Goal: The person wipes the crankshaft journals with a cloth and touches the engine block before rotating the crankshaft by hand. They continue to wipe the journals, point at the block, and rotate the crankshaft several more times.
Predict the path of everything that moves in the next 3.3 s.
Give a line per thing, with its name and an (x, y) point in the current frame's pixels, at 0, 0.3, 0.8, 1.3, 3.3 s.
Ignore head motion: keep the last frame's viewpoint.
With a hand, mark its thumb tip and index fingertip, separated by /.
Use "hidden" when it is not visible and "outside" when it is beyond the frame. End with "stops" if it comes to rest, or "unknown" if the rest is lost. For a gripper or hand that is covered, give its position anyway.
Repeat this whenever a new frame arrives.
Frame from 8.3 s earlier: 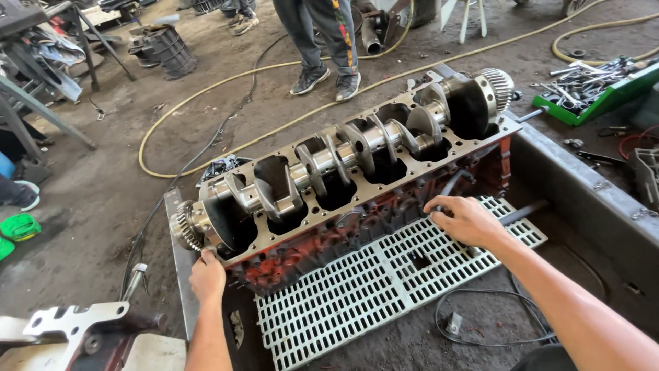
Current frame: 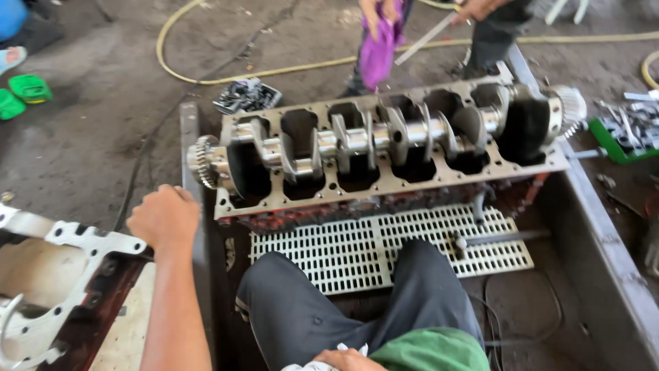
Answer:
right hand: (325, 370)/(317, 361) outside/(315, 363) stops

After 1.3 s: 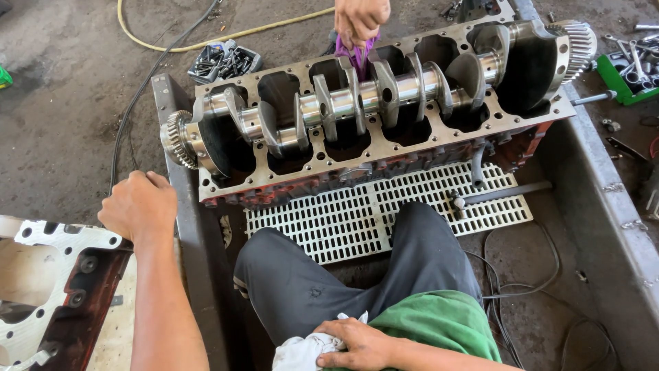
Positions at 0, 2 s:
left hand: (150, 175)/(145, 188) (163, 173)/(157, 183)

